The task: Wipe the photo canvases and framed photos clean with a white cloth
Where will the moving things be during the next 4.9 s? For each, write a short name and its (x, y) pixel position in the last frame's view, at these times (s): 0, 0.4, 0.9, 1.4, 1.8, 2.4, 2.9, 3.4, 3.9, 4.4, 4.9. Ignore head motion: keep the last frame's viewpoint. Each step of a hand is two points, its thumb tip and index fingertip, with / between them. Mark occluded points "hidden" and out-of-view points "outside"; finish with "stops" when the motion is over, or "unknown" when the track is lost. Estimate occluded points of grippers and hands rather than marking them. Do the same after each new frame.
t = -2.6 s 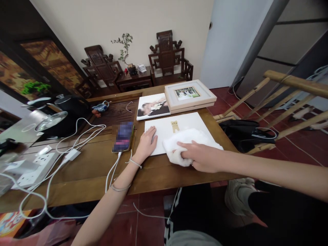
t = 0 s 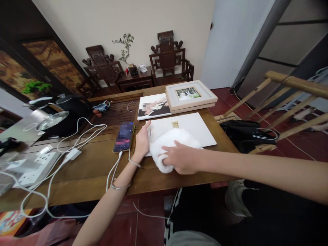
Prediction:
white cloth: (170, 146) (179, 126) (154, 122) (192, 118) (202, 134) (194, 118) (197, 123) (202, 135) (193, 114) (202, 135) (197, 126)
right hand: (175, 161)/(168, 167) (181, 134)/(176, 136) (151, 121)/(148, 123) (190, 117)/(186, 117) (214, 144)/(212, 144) (198, 122)/(196, 121) (203, 131)/(202, 129) (215, 144)/(213, 145) (195, 121)/(193, 120) (213, 146)/(211, 146) (205, 133)/(203, 132)

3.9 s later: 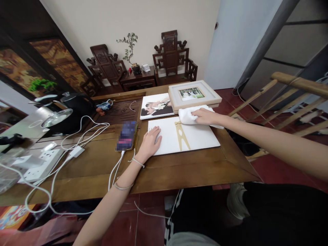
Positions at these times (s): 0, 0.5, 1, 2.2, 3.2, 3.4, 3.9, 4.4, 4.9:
white cloth: (196, 115) (206, 136) (201, 127) (208, 141) (184, 140) (186, 150) (179, 126) (166, 136) (210, 124)
right hand: (198, 122)/(197, 121) (217, 148)/(215, 148) (208, 134)/(207, 133) (220, 148)/(215, 149) (190, 156)/(173, 157) (195, 166)/(179, 169) (182, 137)/(171, 137) (170, 148)/(161, 154) (213, 137)/(202, 135)

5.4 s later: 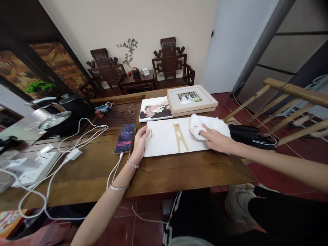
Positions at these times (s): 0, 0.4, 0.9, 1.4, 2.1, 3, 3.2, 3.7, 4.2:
white cloth: (209, 128) (185, 136) (180, 129) (222, 85) (229, 106) (196, 142) stops
dark wedding photo canvas with white back: (179, 136) (179, 136) (182, 135) (187, 120) (172, 131) (157, 154) (151, 154) (152, 157) (160, 159)
left hand: (150, 130)/(148, 126) (137, 126)/(141, 125) unknown
right hand: (209, 141)/(199, 138) (188, 155)/(181, 153) (181, 145)/(170, 144) (197, 103)/(202, 95) (224, 108)/(225, 105) (173, 182)/(155, 171) (170, 170)/(155, 163) (170, 177)/(157, 168) (166, 153)/(167, 151)

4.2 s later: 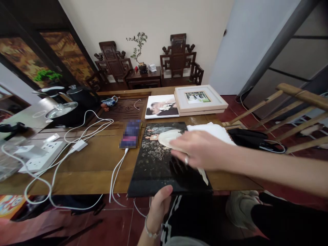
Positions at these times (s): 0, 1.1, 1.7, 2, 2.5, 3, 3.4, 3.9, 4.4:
dark wedding photo canvas with white back: (167, 157) (159, 140) (158, 119) (158, 108) (157, 113) (156, 115) (157, 119) (159, 117) (161, 115)
white couple portrait canvas: (162, 106) (157, 100) (153, 90) (154, 94) (157, 100) (158, 103) (158, 105) (160, 104) (160, 103)
left hand: (167, 184)/(165, 168) (157, 162)/(156, 153) (155, 126)/(154, 126) (157, 113)/(155, 111) (159, 113)/(157, 108) (160, 113)/(159, 108) (161, 120)/(163, 119) (162, 116)/(162, 116) (160, 112)/(163, 113)
right hand: (174, 152)/(175, 150) (167, 104)/(161, 100) (172, 93)/(164, 91) (169, 97)/(162, 95) (164, 104)/(160, 102) (163, 108)/(160, 106) (166, 113)/(162, 112) (167, 116)/(163, 111) (169, 117)/(162, 111)

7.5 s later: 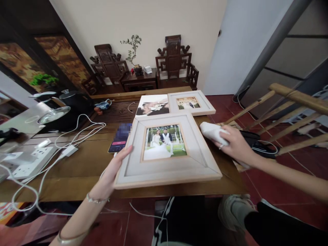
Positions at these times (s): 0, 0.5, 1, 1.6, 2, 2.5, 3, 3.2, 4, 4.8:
white cloth: (214, 134) (236, 126) (219, 131) (203, 135) (204, 135) (200, 128) (196, 114) (174, 107) (170, 118) (214, 144)
framed green garden wedding photo: (165, 142) (175, 149) (176, 143) stops
left hand: (135, 149)/(139, 147) (151, 152)/(149, 152) (154, 147)/(151, 150) (151, 147)/(156, 134) (152, 145)/(157, 134) (152, 145)/(159, 136) (152, 145)/(159, 137) (152, 145)/(160, 136) (150, 144)/(159, 135) (150, 144)/(159, 135)
right hand: (215, 141)/(218, 142) (239, 111)/(239, 113) unknown

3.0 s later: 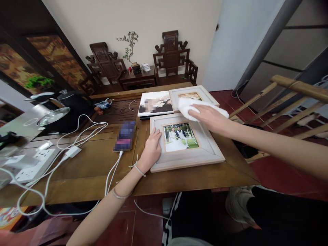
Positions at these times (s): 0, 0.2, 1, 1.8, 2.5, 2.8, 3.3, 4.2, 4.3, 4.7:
white cloth: (199, 109) (177, 103) (173, 115) (221, 138) (194, 108) (198, 122) (205, 150) (198, 141) (200, 146) (196, 128)
right hand: (200, 116)/(187, 116) (177, 114)/(167, 115) (169, 124)/(166, 126) (227, 149)/(210, 153) (202, 117)/(187, 116) (201, 133)/(185, 133) (214, 168)/(190, 165) (206, 153)/(185, 154) (211, 161)/(187, 162) (206, 139)/(187, 140)

